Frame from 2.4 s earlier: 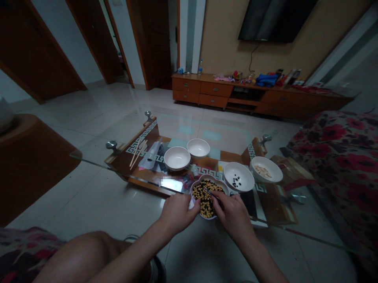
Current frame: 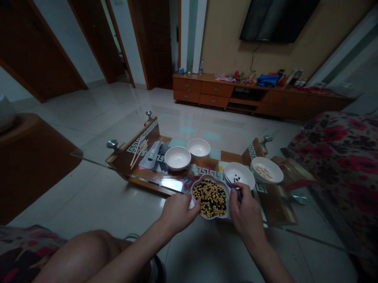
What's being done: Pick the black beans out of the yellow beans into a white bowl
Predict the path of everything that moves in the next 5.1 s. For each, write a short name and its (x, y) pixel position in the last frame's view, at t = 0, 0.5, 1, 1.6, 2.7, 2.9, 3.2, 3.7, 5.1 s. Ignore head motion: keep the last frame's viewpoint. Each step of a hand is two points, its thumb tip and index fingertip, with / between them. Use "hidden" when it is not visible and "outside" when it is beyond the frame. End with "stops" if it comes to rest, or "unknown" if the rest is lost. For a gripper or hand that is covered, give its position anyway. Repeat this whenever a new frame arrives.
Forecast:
purple tweezers: (232, 186) (227, 191) (221, 198) (217, 197) (220, 199) (219, 199) (217, 199) (219, 196) (225, 207)
left hand: (198, 200)/(190, 208) (198, 199)/(190, 207) (199, 199)/(190, 207) (199, 199)/(190, 208) (199, 200)/(190, 207) (198, 200)/(189, 207) (199, 200)/(190, 207) (198, 200)/(189, 207) (194, 192)/(188, 206)
right hand: (233, 189)/(232, 186) (225, 192)/(222, 188) (220, 199)/(218, 195) (217, 197)/(216, 201) (218, 197)/(217, 197) (218, 197)/(216, 197) (217, 198)/(215, 198) (220, 196)/(217, 194) (223, 204)/(221, 208)

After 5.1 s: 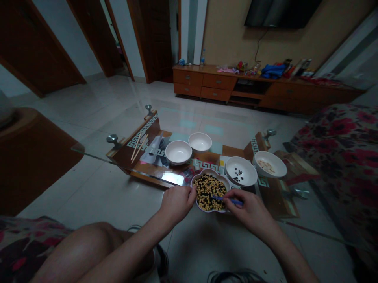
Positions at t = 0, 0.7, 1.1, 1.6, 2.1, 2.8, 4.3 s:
purple tweezers: (227, 200) (228, 201) (228, 200) (237, 187) (250, 183) (239, 187) (222, 202)
right hand: (224, 198)/(223, 201) (226, 200)/(224, 202) (225, 199)/(224, 202) (235, 187)/(233, 187) (250, 183)/(249, 182) (237, 188)/(235, 187) (222, 201)/(221, 203)

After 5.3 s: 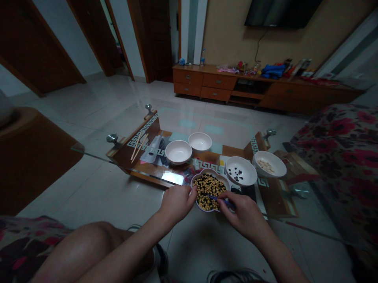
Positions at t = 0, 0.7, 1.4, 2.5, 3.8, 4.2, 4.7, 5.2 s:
purple tweezers: (219, 199) (217, 200) (226, 189) (229, 191) (220, 199) (225, 196) (242, 186) (244, 184)
right hand: (220, 200)/(218, 201) (216, 201)/(213, 199) (227, 191)/(223, 187) (228, 190)/(226, 188) (221, 200)/(220, 201) (224, 195)/(222, 193) (241, 185)/(240, 183) (244, 184)/(243, 182)

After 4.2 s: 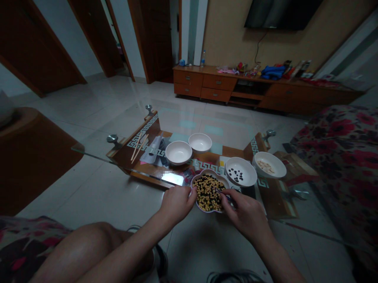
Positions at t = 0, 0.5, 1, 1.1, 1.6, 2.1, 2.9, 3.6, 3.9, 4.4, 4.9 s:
purple tweezers: (224, 197) (241, 187) (244, 185) (244, 185) (237, 189) (231, 196) (223, 186) (215, 193) (217, 203) (214, 205) (214, 206)
right hand: (224, 195)/(222, 194) (240, 185)/(239, 184) (243, 185)/(243, 183) (243, 184)/(243, 182) (234, 186)/(233, 185) (230, 193)/(228, 195) (220, 184)/(219, 186) (215, 193)/(214, 195) (218, 203)/(214, 206) (215, 206)/(211, 208) (215, 206)/(211, 208)

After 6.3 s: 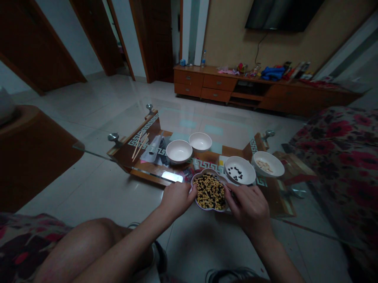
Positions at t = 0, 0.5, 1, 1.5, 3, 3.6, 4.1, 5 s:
purple tweezers: (227, 187) (248, 180) (243, 182) (220, 197) (219, 199) (225, 194) (247, 183) (232, 188)
right hand: (227, 189)/(226, 186) (249, 181)/(250, 180) (241, 181)/(241, 181) (220, 197)/(221, 199) (220, 198)/(220, 201) (223, 193)/(223, 194) (247, 183)/(248, 184) (230, 186)/(230, 186)

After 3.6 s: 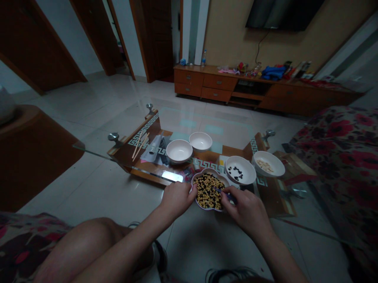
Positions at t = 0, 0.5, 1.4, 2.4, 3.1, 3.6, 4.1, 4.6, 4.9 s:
purple tweezers: (226, 194) (247, 183) (232, 188) (215, 199) (213, 201) (213, 200) (213, 200) (218, 195) (241, 185)
right hand: (224, 193)/(224, 194) (247, 183)/(248, 183) (230, 186)/(230, 186) (215, 199)/(213, 200) (214, 201)/(213, 201) (214, 201)/(213, 202) (214, 201)/(213, 201) (219, 195)/(217, 194) (240, 183)/(240, 182)

